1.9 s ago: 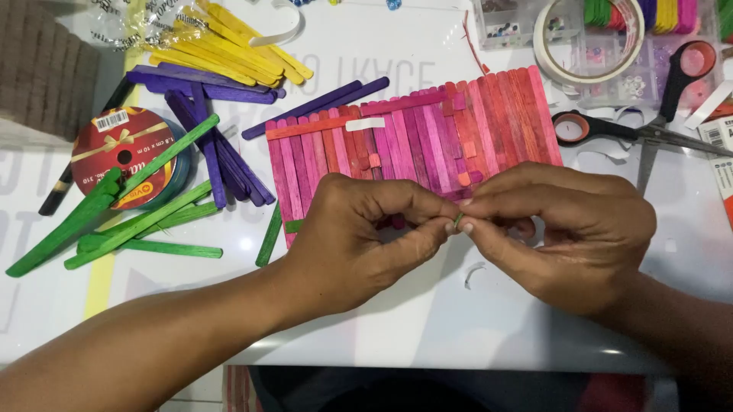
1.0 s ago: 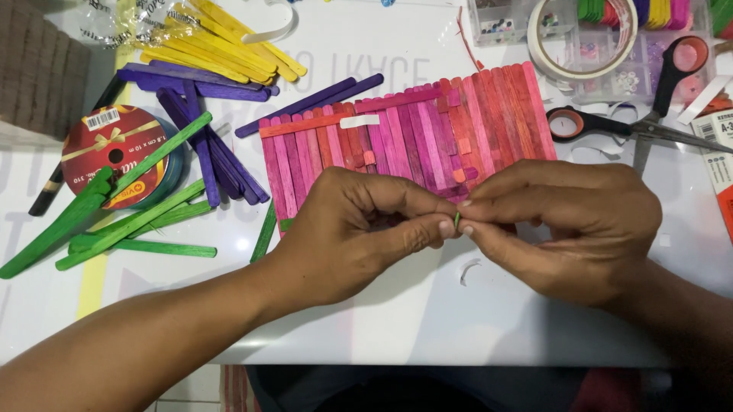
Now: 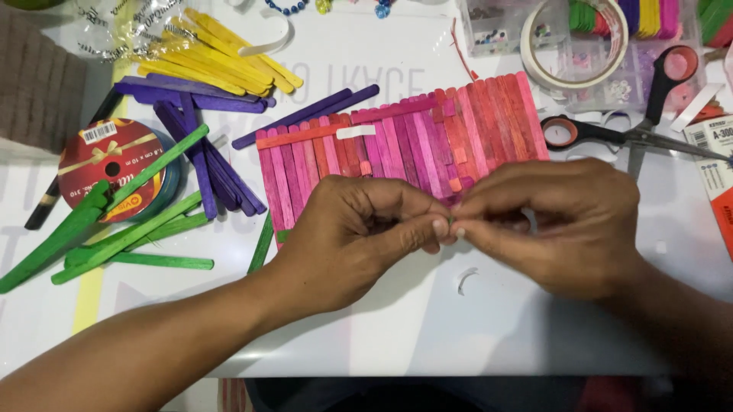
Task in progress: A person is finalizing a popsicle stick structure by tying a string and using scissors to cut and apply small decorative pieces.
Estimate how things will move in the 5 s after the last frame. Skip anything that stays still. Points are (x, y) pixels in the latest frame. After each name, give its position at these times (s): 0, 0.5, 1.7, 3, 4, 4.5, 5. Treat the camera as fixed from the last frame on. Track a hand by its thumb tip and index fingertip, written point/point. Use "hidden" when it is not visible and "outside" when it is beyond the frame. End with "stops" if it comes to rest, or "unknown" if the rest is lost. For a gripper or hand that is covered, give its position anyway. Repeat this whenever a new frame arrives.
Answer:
small green stick piece: (451, 219) (452, 190) (457, 212) (451, 218) (452, 216) (457, 225) (456, 224)
left hand: (445, 227)/(454, 226) (445, 197)/(450, 206) (446, 217)/(457, 216) (439, 222)/(450, 225) (442, 222)/(453, 218) (450, 237)/(457, 225) (449, 240)/(457, 225)
right hand: (452, 225)/(457, 213) (449, 191)/(458, 183) (455, 208)/(467, 204) (450, 216)/(461, 210) (448, 216)/(463, 205) (453, 221)/(466, 218) (454, 222)/(469, 216)

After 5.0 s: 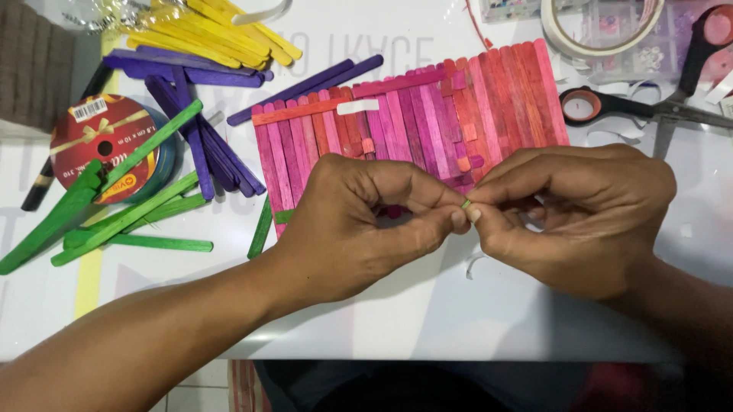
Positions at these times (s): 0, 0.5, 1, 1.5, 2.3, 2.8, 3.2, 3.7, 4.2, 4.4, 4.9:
small green stick piece: (466, 206) (461, 204) (464, 197) (464, 205) (469, 217) (460, 213) (468, 209) (462, 213) (471, 234) (466, 246) (458, 240)
left hand: (458, 222)/(467, 207) (449, 209)/(459, 204) (455, 207)/(460, 199) (460, 216)/(466, 201) (465, 233)/(472, 220) (446, 222)/(464, 216) (458, 222)/(468, 213) (456, 221)/(463, 221) (461, 239)/(472, 232) (463, 248)/(466, 251) (447, 227)/(439, 248)
right hand: (464, 203)/(480, 197) (463, 203)/(476, 191) (467, 197)/(471, 181) (463, 201)/(475, 194) (469, 213)/(485, 210) (460, 208)/(480, 211) (470, 213)/(484, 207) (459, 209)/(479, 200) (464, 233)/(484, 232) (460, 251)/(477, 250) (459, 235)/(471, 246)

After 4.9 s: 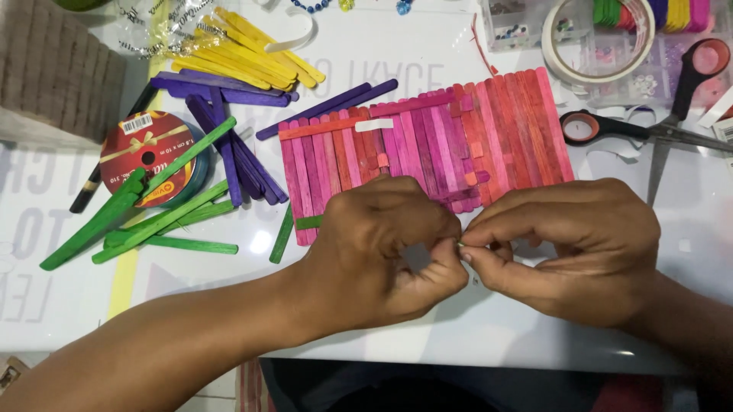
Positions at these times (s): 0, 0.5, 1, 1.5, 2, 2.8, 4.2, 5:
small green stick piece: (459, 245) (474, 242) (471, 246) (464, 239) (482, 235) (476, 235) (478, 240) (478, 249)
left hand: (450, 232)/(442, 251) (459, 239)/(468, 246) (459, 246)/(468, 253) (460, 236)/(452, 248) (465, 241)/(473, 225) (468, 246)/(480, 229) (469, 250)/(480, 229) (475, 262)/(478, 244)
right hand: (461, 241)/(472, 251) (471, 242)/(484, 237) (461, 251)/(480, 235) (463, 242)/(478, 231) (488, 245)/(490, 233) (469, 233)/(497, 228) (489, 229)/(499, 239) (465, 256)/(484, 237)

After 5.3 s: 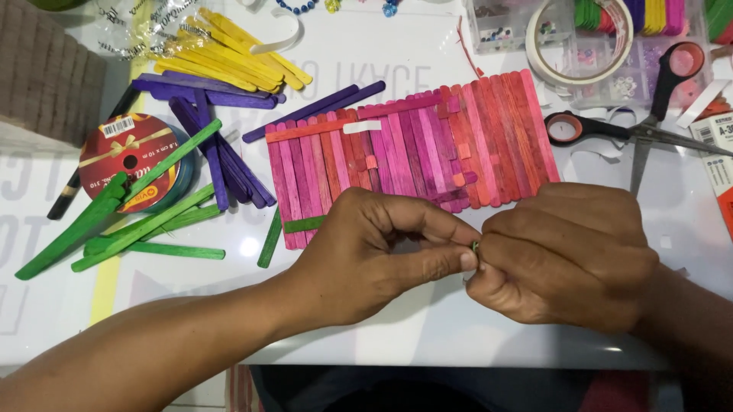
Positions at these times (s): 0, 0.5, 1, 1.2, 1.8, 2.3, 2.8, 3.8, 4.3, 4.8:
small green stick piece: (474, 246) (474, 246) (475, 252) (474, 244) (462, 223) (472, 230) (479, 239) (386, 194) (350, 177) (363, 178)
left hand: (470, 263)/(479, 242) (467, 260)/(477, 239) (469, 266)/(476, 245) (468, 258)/(481, 235) (453, 243)/(466, 213) (461, 244)/(470, 217) (468, 256)/(477, 225) (396, 144)/(380, 129) (349, 187)/(355, 170) (369, 190)/(364, 169)
right hand: (475, 251)/(486, 248) (473, 236)/(488, 240) (471, 246)/(488, 244) (479, 256)/(493, 247) (586, 201)/(558, 190) (479, 231)/(501, 235) (482, 226)/(496, 236) (491, 205)/(493, 208) (507, 301)/(542, 304) (397, 176)/(385, 169)

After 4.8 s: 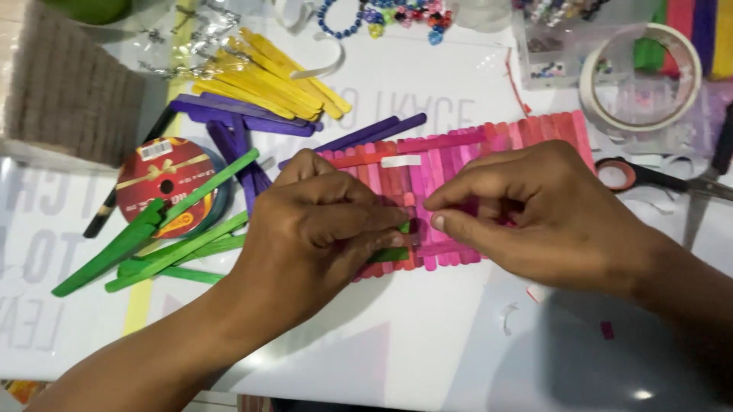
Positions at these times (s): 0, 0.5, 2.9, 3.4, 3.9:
small green stick piece: (405, 227) (419, 220) hidden hidden hidden
left hand: (410, 239)/(408, 218) (415, 217)/(415, 210) (388, 245)/(390, 233) (412, 251)/(411, 245) (408, 250)/(411, 243)
right hand: (437, 221)/(425, 212) (425, 224)/(423, 229) unknown

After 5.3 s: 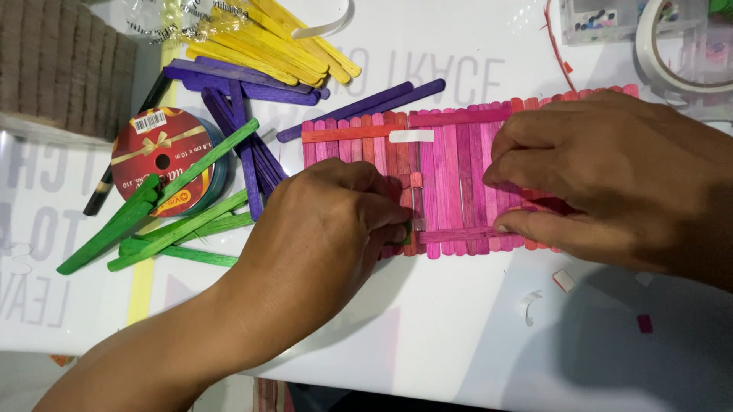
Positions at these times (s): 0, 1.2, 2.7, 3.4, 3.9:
left hand: (396, 235)/(409, 223) (382, 227)/(366, 247) (412, 226)/(383, 239) (401, 221)/(386, 236) (393, 220)/(379, 235)
right hand: (502, 222)/(510, 197) (501, 217)/(507, 196) (433, 227)/(428, 233) (426, 226)/(424, 233) (440, 214)/(444, 234)

